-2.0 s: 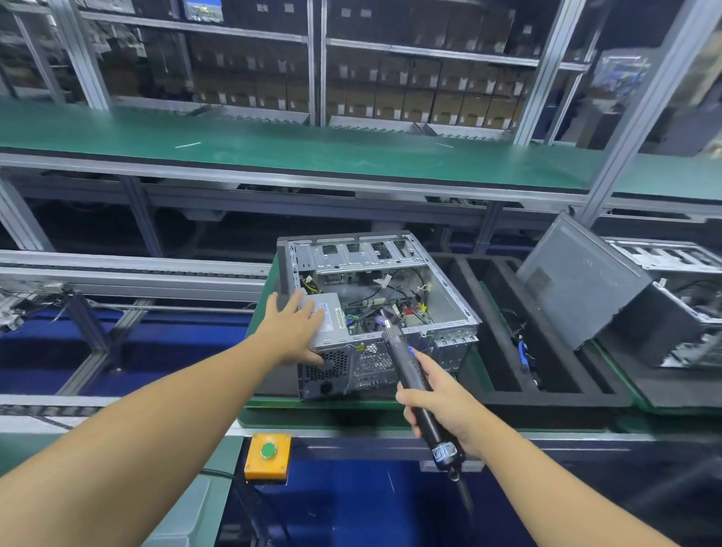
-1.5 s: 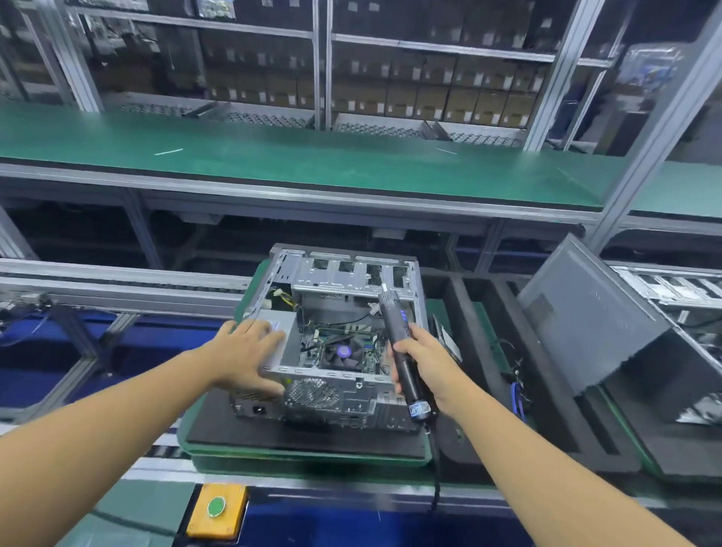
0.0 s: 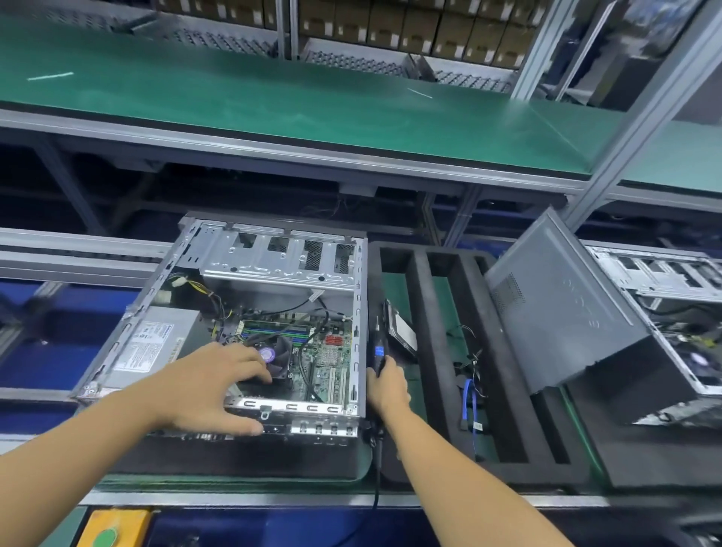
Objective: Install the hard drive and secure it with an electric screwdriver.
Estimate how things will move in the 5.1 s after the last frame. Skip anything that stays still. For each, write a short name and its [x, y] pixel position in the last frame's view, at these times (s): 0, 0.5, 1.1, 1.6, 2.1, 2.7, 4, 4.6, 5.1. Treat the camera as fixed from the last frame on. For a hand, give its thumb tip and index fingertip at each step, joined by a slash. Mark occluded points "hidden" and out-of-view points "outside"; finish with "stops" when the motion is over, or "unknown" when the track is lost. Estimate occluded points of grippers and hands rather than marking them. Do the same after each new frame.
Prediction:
black electric screwdriver: [378, 367] [395, 372] [375, 357] stops
hard drive: [402, 332] [402, 332] [402, 332] [391, 316] [426, 302] [354, 242] [327, 304] [326, 288] [323, 266]
left hand: [263, 429]/[276, 380] [310, 338]/[308, 359] [306, 328]/[319, 345] [312, 301]/[325, 316] [282, 281]/[299, 291] [341, 244]/[350, 247] [312, 297]/[317, 295] [305, 315]/[304, 314] [359, 277]/[352, 295]
right hand: [372, 366]/[385, 360] [371, 370]/[391, 364] [357, 371]/[375, 370] [377, 326]/[403, 321] [431, 287]/[441, 260] [357, 262]/[380, 244] [322, 315]/[334, 312] [302, 318]/[304, 317] [413, 353]/[406, 357]

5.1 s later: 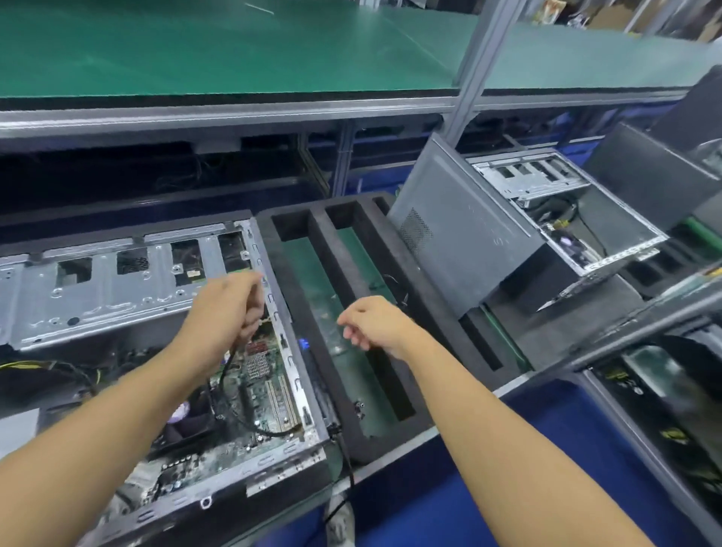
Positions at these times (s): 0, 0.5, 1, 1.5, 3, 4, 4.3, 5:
black electric screwdriver: [315, 378] [315, 378] [315, 378] [315, 378] [315, 378] [315, 378] [325, 389] [335, 302]
left hand: [266, 280]/[265, 306] [370, 299]/[360, 317] [363, 295]/[363, 313] [356, 282]/[362, 300] [353, 305]/[358, 304] [253, 288]/[260, 279] [256, 289]/[261, 278] [259, 282]/[264, 273]
right hand: [350, 331]/[345, 339] [371, 384]/[363, 393] [362, 393]/[357, 396] [364, 374]/[359, 383] [352, 352]/[352, 352] [351, 389]/[313, 383] [337, 382]/[314, 394] [355, 300]/[326, 283]

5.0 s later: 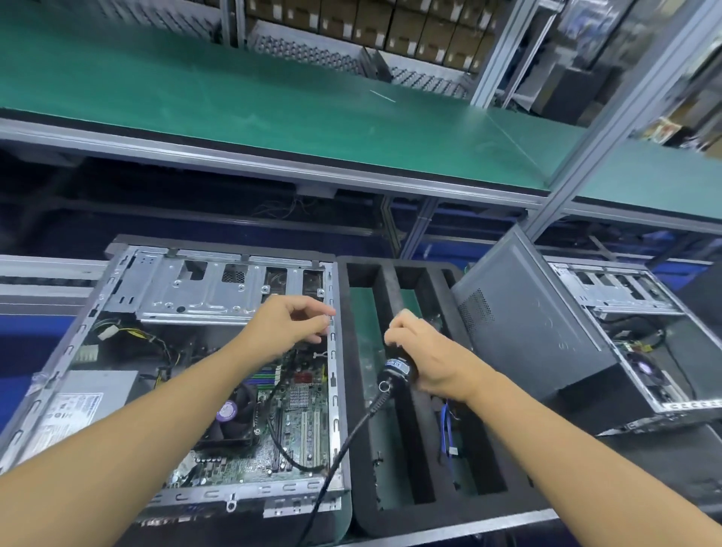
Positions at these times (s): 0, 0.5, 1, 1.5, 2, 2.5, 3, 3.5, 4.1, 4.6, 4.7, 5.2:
black electric screwdriver: [398, 361] [358, 249] [314, 212] [335, 206] [333, 208] [322, 205] [313, 202] [285, 199] [276, 209] [274, 212] stops
small screw: hidden hidden hidden [295, 290] [293, 294] [291, 295] [290, 293] [267, 291] [263, 300] stops
left hand: [328, 320]/[335, 314] [287, 293]/[293, 285] [268, 288]/[273, 278] [289, 294]/[293, 293] [283, 293]/[291, 288] [283, 296]/[286, 289] [285, 298]/[290, 282] [260, 286]/[251, 271] [282, 317]/[278, 324] stops
right hand: [406, 363]/[385, 339] [355, 261]/[360, 228] [326, 205]/[337, 189] [339, 195]/[348, 185] [334, 198]/[341, 192] [325, 202]/[329, 192] [309, 199]/[312, 191] [278, 194]/[280, 190] [270, 202]/[272, 198] stops

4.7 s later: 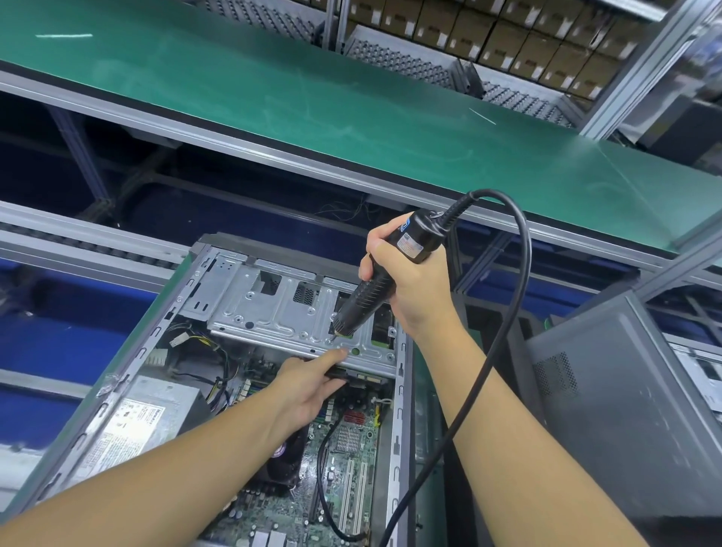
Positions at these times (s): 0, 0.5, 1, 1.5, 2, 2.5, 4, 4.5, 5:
black electric screwdriver: [389, 273] [388, 273] [362, 269] [357, 267] [376, 279] [497, 263] hidden [592, 461] [585, 292]
left hand: [347, 353]/[336, 358] [348, 354]/[341, 359] [349, 354]/[341, 356] [350, 354]/[338, 357] [350, 357]/[335, 377] [393, 368]/[384, 390] unknown
right hand: [369, 245]/[373, 245] [370, 243]/[375, 242] [337, 253]/[342, 250] [333, 251]/[336, 253] [350, 272]/[353, 256] [462, 258]/[481, 239] unknown

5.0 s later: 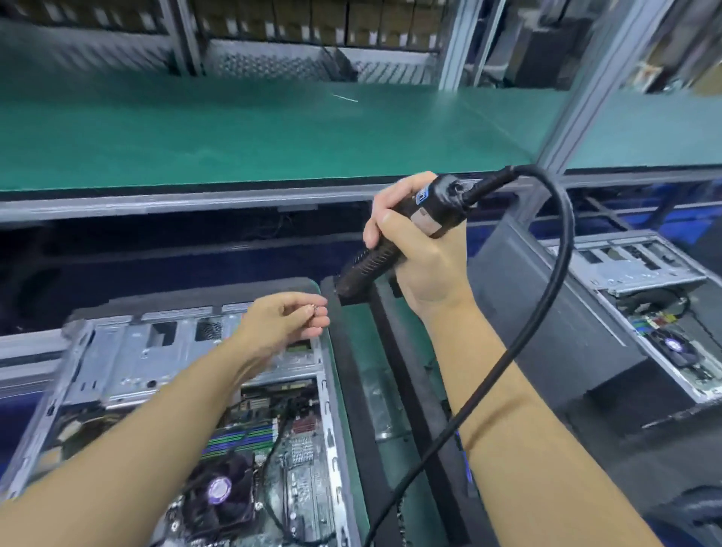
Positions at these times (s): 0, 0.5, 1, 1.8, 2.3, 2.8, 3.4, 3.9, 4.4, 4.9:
black electric screwdriver: [400, 239] [297, 245] [310, 248] [298, 245] [288, 256] [299, 258] [306, 264] [325, 266] [320, 277] [323, 276]
hard drive: [296, 347] [296, 347] [296, 347] [296, 347] [296, 347] [296, 347] [296, 347] [296, 347] [273, 340] [275, 341]
small screw: [315, 307] [254, 312] [263, 309] [256, 316] [254, 328] [256, 327] [277, 343] [285, 345] [286, 355] [290, 352]
left hand: [311, 313]/[325, 308] [249, 322]/[262, 310] [256, 323]/[265, 304] [251, 329]/[260, 313] [249, 337]/[261, 327] [255, 337]/[254, 317] [286, 344]/[286, 338] [274, 347]/[271, 335] [295, 370]/[301, 381] [301, 370]/[301, 376]
right hand: [374, 218]/[384, 209] [274, 221]/[277, 210] [294, 219]/[300, 208] [272, 221]/[273, 206] [260, 237]/[259, 219] [274, 237]/[280, 222] [276, 254]/[275, 238] [296, 256]/[296, 245] [294, 267]/[294, 257] [297, 268]/[296, 257]

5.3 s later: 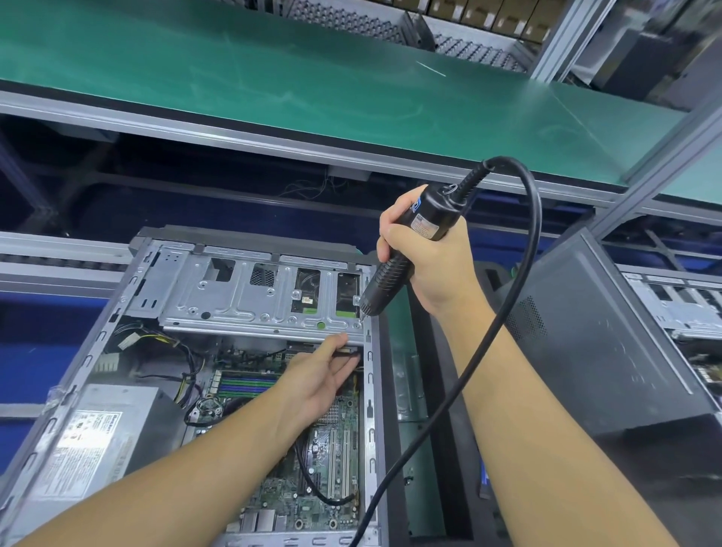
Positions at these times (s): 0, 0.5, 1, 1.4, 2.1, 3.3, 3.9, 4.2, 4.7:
black electric screwdriver: [411, 248] [404, 248] [406, 247] [406, 250] [406, 250] [384, 250] [489, 246] [532, 331] [562, 418]
small screw: [361, 318] [346, 316] [353, 319] [355, 319] [354, 320] [353, 325] hidden hidden hidden
left hand: [349, 338]/[347, 342] [349, 337]/[346, 341] [349, 339]/[346, 342] [350, 338]/[346, 343] [349, 338]/[346, 343] [351, 337]/[348, 342] [398, 331]/[361, 356] [425, 404]/[419, 405] [405, 461]/[411, 446]
right hand: [384, 232]/[390, 222] [382, 230]/[386, 220] [381, 229]/[388, 219] [381, 235]/[387, 223] [379, 234]/[384, 224] [357, 240]/[360, 238] [449, 236]/[465, 219] [496, 327]/[510, 316] [530, 406]/[547, 398]

